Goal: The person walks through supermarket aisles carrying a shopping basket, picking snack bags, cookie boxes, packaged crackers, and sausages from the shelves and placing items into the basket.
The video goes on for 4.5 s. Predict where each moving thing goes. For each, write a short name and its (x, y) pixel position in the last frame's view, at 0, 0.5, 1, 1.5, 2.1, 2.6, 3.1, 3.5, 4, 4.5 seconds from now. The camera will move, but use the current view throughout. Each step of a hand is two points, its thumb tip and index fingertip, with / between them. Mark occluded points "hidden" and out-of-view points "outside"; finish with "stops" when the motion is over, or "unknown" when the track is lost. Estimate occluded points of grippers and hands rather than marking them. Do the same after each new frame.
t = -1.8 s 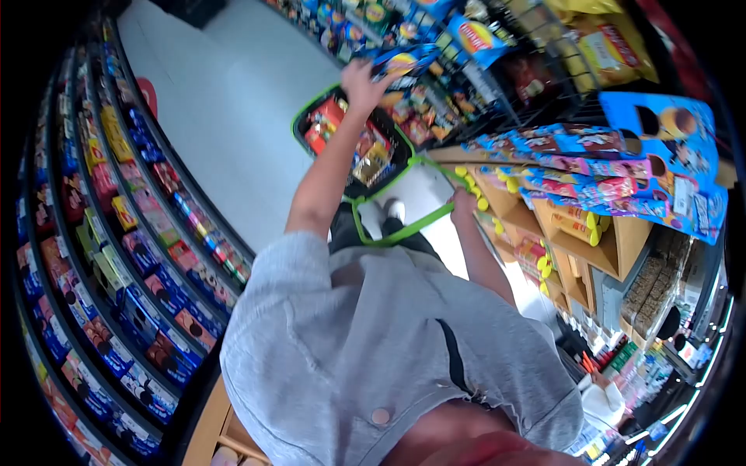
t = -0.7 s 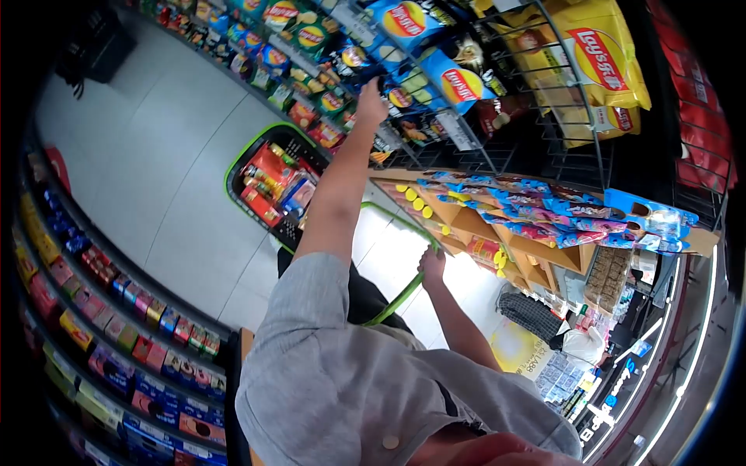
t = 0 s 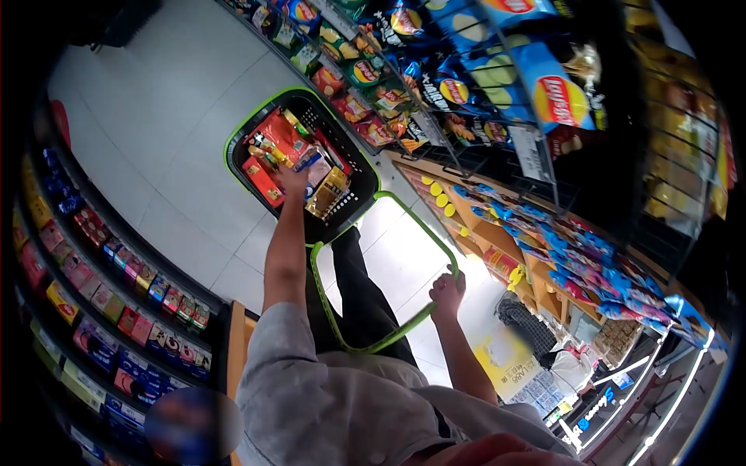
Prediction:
black shopping basket with green handle: (303, 165) (316, 160) (334, 176) (358, 224) (386, 234) (358, 218) (339, 209) (333, 206) (315, 218) (328, 256)
red-orange chip bag: (283, 136) (292, 137) (303, 155) (538, 207) (565, 139) (561, 100) (545, 85) (544, 90) (554, 108) (554, 108)
left hand: (304, 168)/(279, 162) (288, 141)/(277, 147) (278, 175)/(281, 171) (552, 281)/(552, 254) (578, 205)/(613, 193) (602, 174)/(614, 160) (588, 161)/(603, 148) (589, 172)/(602, 155) (378, 327)/(367, 321) (397, 347)/(379, 337)
right hand: (444, 276)/(448, 267) (444, 284)/(447, 275) (446, 286)/(449, 277) (447, 251)/(451, 248) (466, 247)/(467, 241) (468, 254)/(469, 250) (461, 250)/(460, 246) (462, 255)/(461, 254) (456, 253)/(466, 242) (447, 259)/(451, 249)

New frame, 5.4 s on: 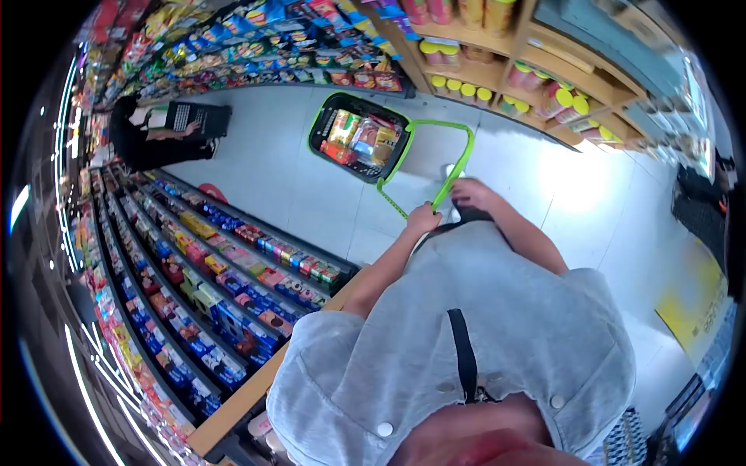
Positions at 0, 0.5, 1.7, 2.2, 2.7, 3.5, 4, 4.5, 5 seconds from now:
black shopping basket with green handle: (360, 139) (377, 169) (549, 187) (535, 164) (538, 161) (525, 159) (529, 157) (541, 164) (546, 173)
yellow and green chip canisters: (344, 127) (344, 127) (344, 127) (344, 127) (507, 167) (491, 118) (488, 66) (477, 62) hidden
left hand: (439, 214)/(429, 210) (468, 249)/(460, 225) (480, 224)/(478, 222) (503, 176)/(497, 169) (505, 170)/(497, 160) (495, 130)/(482, 121) (487, 75)/(476, 62) (481, 69)/(470, 68) (513, 184)/(512, 174)
right hand: (452, 181)/(449, 184) (463, 220)/(459, 219) (588, 221)/(581, 231) (547, 216)/(541, 224) (543, 214)/(538, 221) (545, 209)/(541, 219) (539, 212)/(535, 222) (542, 224)/(537, 233) (585, 256)/(579, 259)

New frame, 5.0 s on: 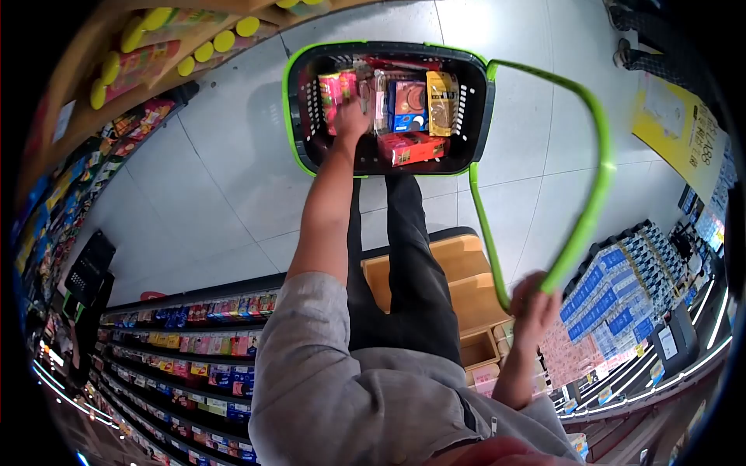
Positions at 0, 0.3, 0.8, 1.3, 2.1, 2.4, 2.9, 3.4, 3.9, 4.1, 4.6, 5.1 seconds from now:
black shopping basket with green handle: (388, 110) (396, 108) (446, 130) (545, 203) (555, 183) (550, 175) (530, 167) (545, 168) (554, 173) (546, 171) (515, 162) (446, 189)
pair of pink chip canisters: (337, 98) (347, 103) (340, 143) outside hidden hidden hidden hidden hidden hidden hidden hidden
left hand: (366, 114)/(356, 100) (344, 93)/(335, 71) (346, 144)/(299, 144) (467, 184)/(200, 194) unknown
right hand: (544, 287)/(532, 282) (589, 301)/(576, 281) (582, 288)/(569, 283) (583, 292)/(573, 289) (574, 293)/(563, 289) (571, 294)/(560, 289) (541, 299)/(530, 298) (547, 302)/(535, 298) (547, 299)/(539, 292) (556, 298)/(545, 291) (617, 265)/(602, 258) (597, 264)/(567, 266)

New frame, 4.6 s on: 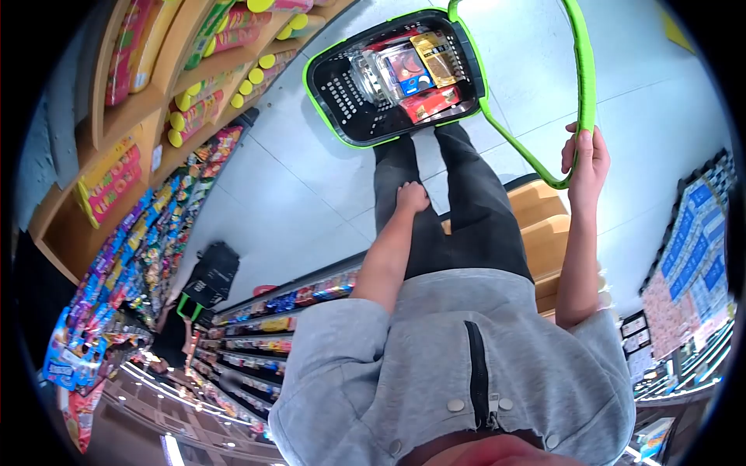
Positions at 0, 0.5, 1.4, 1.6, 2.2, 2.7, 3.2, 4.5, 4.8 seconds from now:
black shopping basket with green handle: (394, 79) (364, 105) (317, 205) (313, 203) (325, 195) (358, 260) (362, 288) (326, 304) (330, 273)
left hand: (425, 191)/(423, 186) (487, 156)/(498, 153) (367, 205)/(387, 208) (420, 212)/(423, 206) (459, 252)/(463, 250) (481, 274)/(485, 273) (461, 295)/(471, 291) (334, 323)/(336, 320) (330, 296)/(331, 300)
right hand: (584, 130)/(568, 130) (518, 126)/(495, 141) (343, 133)/(330, 121) (404, 103)/(402, 90) (500, 167)/(494, 164) (478, 203)/(474, 203) (446, 246)/(439, 244) (293, 291)/(291, 287) (294, 256)/(289, 250)

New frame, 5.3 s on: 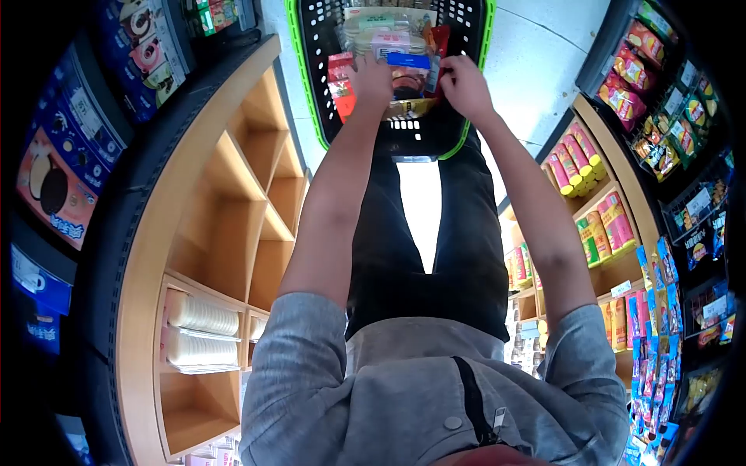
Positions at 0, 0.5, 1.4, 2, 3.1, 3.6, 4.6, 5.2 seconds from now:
blue Oreo box with white cream picture: (387, 64) (349, 74) outside hidden hidden hidden hidden hidden
blue chocolate Oreo box: (414, 75) (402, 74) (493, 190) (606, 217) (699, 111) hidden outside outside
left hand: (383, 78)/(379, 61) (354, 87)/(336, 59) outside/(240, 465) unknown
right hand: (445, 76)/(443, 64) (419, 86)/(420, 56) (511, 197)/(547, 176) (598, 225)/(624, 223) unknown

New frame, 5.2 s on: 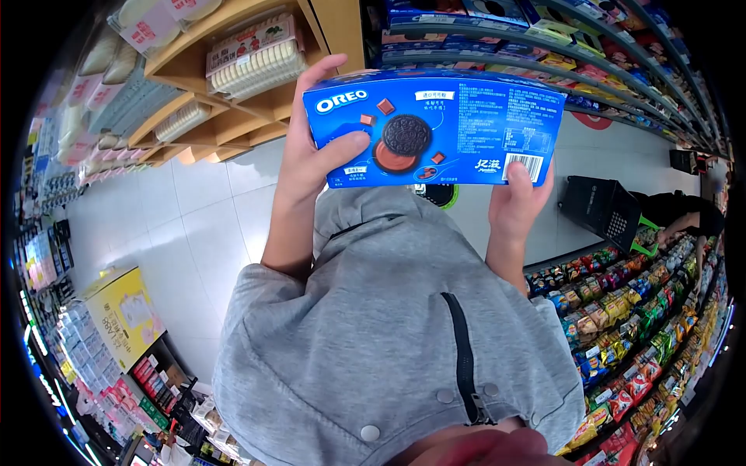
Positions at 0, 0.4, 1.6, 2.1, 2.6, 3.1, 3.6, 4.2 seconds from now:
blue chocolate Oreo box: (435, 128) (449, 162) outside outside outside stops
left hand: (366, 136)/(343, 62) (407, 164)/(403, 43) outside outside (440, 16)/(442, 1) (431, 23)/(442, 3) (427, 18)/outside (434, 116)/(438, 113)
right hand: (513, 162)/(527, 127) (497, 136)/(461, 119) (466, 213)/(460, 209) (452, 213)/(444, 212) (437, 234)/(431, 233) (439, 235)/(432, 235) (439, 236)/(432, 235) (422, 238)/(423, 238)

